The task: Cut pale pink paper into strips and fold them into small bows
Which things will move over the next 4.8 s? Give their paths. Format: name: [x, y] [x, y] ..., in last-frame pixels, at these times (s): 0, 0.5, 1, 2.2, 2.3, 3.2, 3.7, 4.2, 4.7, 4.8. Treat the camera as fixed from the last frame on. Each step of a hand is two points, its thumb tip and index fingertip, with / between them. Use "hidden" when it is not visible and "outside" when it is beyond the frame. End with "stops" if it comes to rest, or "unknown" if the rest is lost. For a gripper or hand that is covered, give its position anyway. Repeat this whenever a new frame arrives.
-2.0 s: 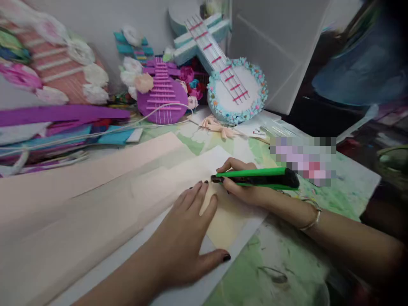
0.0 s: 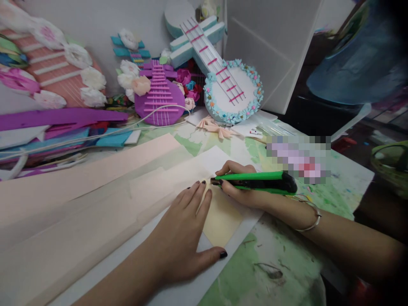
green and black utility knife: [254, 181] [254, 183] [255, 184] [256, 184] [256, 183] [259, 192] [261, 194] stops
right hand: [222, 182]/[219, 178] [224, 183]/[220, 179] [224, 184]/[221, 181] [222, 185]/[223, 182] [223, 185]/[222, 181] [226, 187]/[223, 184] stops

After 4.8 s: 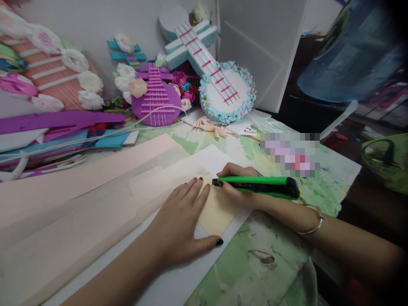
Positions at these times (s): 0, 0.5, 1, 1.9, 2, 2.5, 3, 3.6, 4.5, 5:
green and black utility knife: [256, 185] [258, 185] [259, 186] [261, 187] [262, 187] [262, 187] [264, 186] [265, 187] [263, 192] [265, 194]
right hand: [223, 183]/[220, 181] [224, 184]/[222, 181] [224, 185]/[223, 182] [227, 186]/[226, 184] [226, 186]/[226, 184] [228, 187]/[226, 184] [229, 188]/[227, 185] [230, 188]/[228, 185] stops

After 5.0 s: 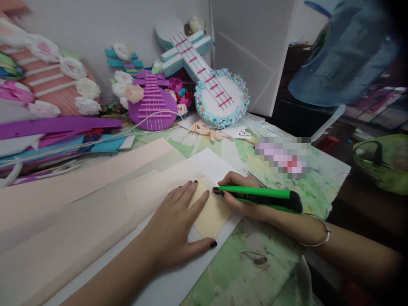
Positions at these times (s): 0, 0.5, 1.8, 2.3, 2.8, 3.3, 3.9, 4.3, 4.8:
green and black utility knife: [257, 196] [261, 198] [262, 199] [263, 200] [265, 206] [267, 207] [268, 208] stops
right hand: [224, 193]/[221, 189] [226, 195]/[224, 191] [227, 196]/[224, 192] [228, 196]/[225, 193] [229, 200]/[227, 199] [233, 202]/[229, 200] [233, 202]/[231, 201] stops

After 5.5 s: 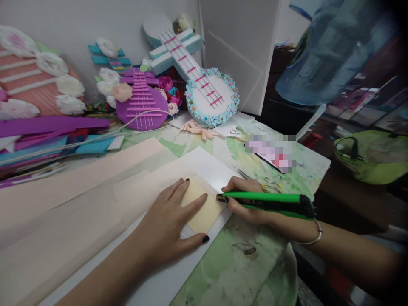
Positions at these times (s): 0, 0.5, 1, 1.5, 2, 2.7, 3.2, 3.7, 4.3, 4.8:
green and black utility knife: [265, 201] [268, 205] [271, 208] [275, 211] [276, 211] [280, 217] [280, 221] [271, 197] [261, 168] [195, 149]
right hand: [231, 199]/[228, 196] [235, 202]/[233, 205] [235, 204]/[232, 202] [236, 206]/[235, 204] [235, 207]/[233, 203] [239, 209]/[236, 206] [239, 209]/[235, 207] unknown

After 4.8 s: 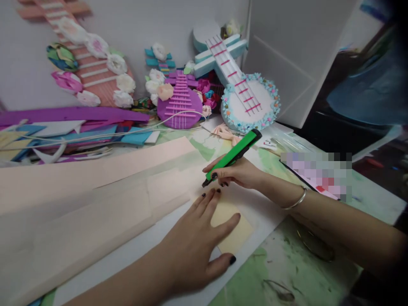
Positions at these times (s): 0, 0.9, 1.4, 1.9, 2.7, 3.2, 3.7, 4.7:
green and black utility knife: [232, 157] [234, 165] [224, 170] [222, 171] [224, 171] [225, 170] [226, 170] [228, 168]
right hand: [212, 173]/[204, 168] [213, 167]/[202, 163] [206, 181]/[207, 181] [205, 182]/[206, 182] [205, 183]/[208, 184] [205, 181]/[209, 183] [208, 180]/[212, 181] [209, 179]/[215, 180]

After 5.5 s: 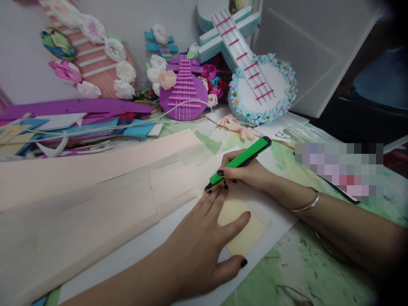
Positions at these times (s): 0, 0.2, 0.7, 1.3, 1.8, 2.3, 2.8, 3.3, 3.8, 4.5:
right hand: [218, 173]/[224, 175] [219, 173]/[224, 175] [220, 172]/[226, 173] [219, 170]/[226, 174] [219, 172]/[226, 175] [221, 170]/[227, 173] [222, 168]/[229, 172] [224, 166]/[231, 171] [226, 164]/[231, 168] [224, 169]/[226, 173]

